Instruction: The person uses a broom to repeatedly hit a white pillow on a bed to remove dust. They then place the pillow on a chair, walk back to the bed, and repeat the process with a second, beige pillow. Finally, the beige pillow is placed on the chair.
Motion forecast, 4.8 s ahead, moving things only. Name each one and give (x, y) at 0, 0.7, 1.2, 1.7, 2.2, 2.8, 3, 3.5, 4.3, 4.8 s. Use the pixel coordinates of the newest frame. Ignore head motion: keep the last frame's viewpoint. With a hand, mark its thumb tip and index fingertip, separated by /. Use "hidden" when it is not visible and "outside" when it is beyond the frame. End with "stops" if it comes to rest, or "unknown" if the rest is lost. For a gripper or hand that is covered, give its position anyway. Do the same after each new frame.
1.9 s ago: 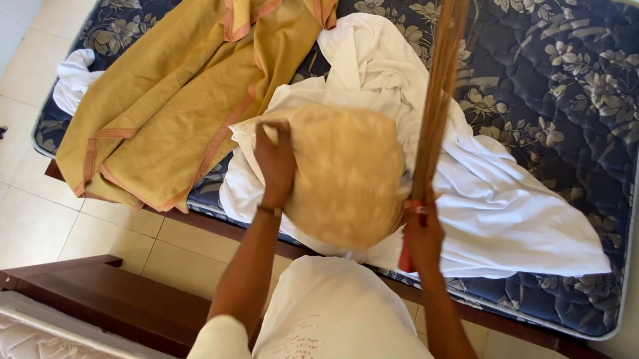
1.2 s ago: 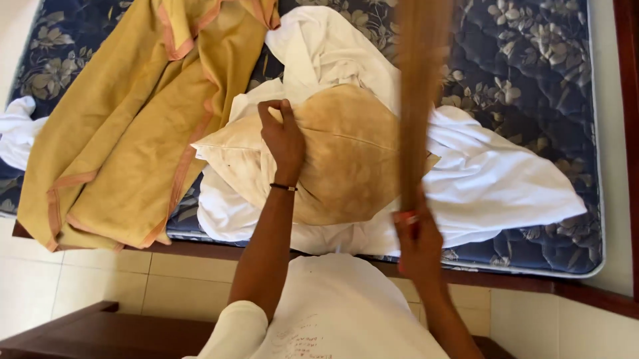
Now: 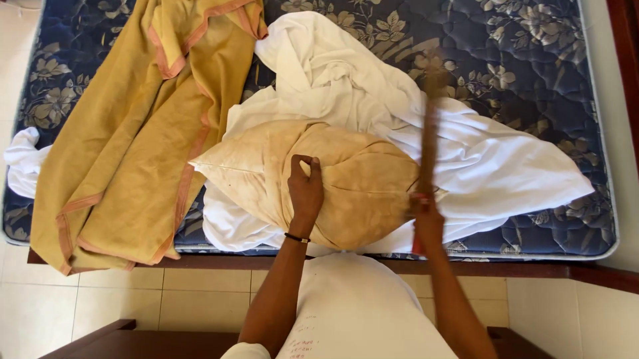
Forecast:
beige pillow: (315, 182) (321, 173) (316, 179) (319, 191) (314, 200) (308, 201) (311, 199) stops
stick broom with red handle: (428, 155) (418, 129) (415, 134) (498, 129) (364, 173) (388, 129) (332, 175) (328, 172) (363, 133) (363, 133)
left hand: (314, 161)/(312, 163) (294, 135)/(292, 137) (312, 153)/(309, 155) (382, 221)/(375, 215) (380, 235)/(377, 221) (378, 240)/(376, 223) (377, 240)/(377, 217) (380, 241)/(379, 225) (347, 205)/(331, 180) (343, 208)/(328, 190)
right hand: (418, 204)/(429, 194) (408, 216)/(428, 195) (419, 204)/(434, 200) (478, 185)/(480, 187) (397, 213)/(403, 197) (401, 194)/(413, 161) (363, 219)/(369, 221) (349, 219)/(354, 196) (353, 192)/(349, 169) (347, 213)/(342, 195)

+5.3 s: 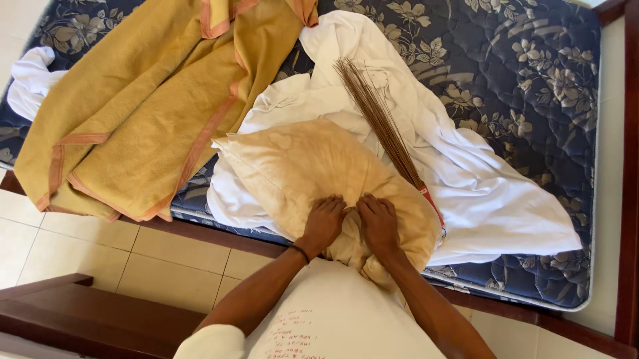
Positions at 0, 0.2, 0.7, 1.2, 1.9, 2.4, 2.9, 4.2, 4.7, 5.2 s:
beige pillow: (327, 194) (325, 197) (278, 206) (192, 295) outside outside outside outside outside outside
left hand: (348, 210)/(346, 204) (340, 225)/(339, 218) (306, 259)/(300, 249) (152, 331)/(147, 323) outside outside outside outside unknown
right hand: (358, 210)/(356, 206) (344, 223)/(345, 216) (311, 249)/(298, 243) (156, 310)/(134, 318) outside outside outside outside unknown

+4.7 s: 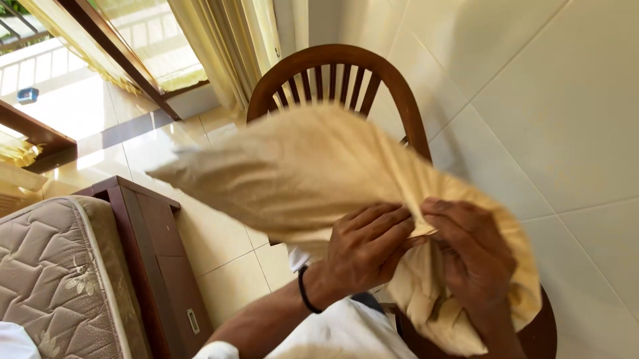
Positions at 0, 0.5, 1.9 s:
beige pillow: (354, 199) (313, 149) (313, 149)
left hand: (417, 238)/(416, 227) (328, 187)/(325, 169) outside
right hand: (441, 227)/(425, 214) (341, 183)/(339, 170) outside

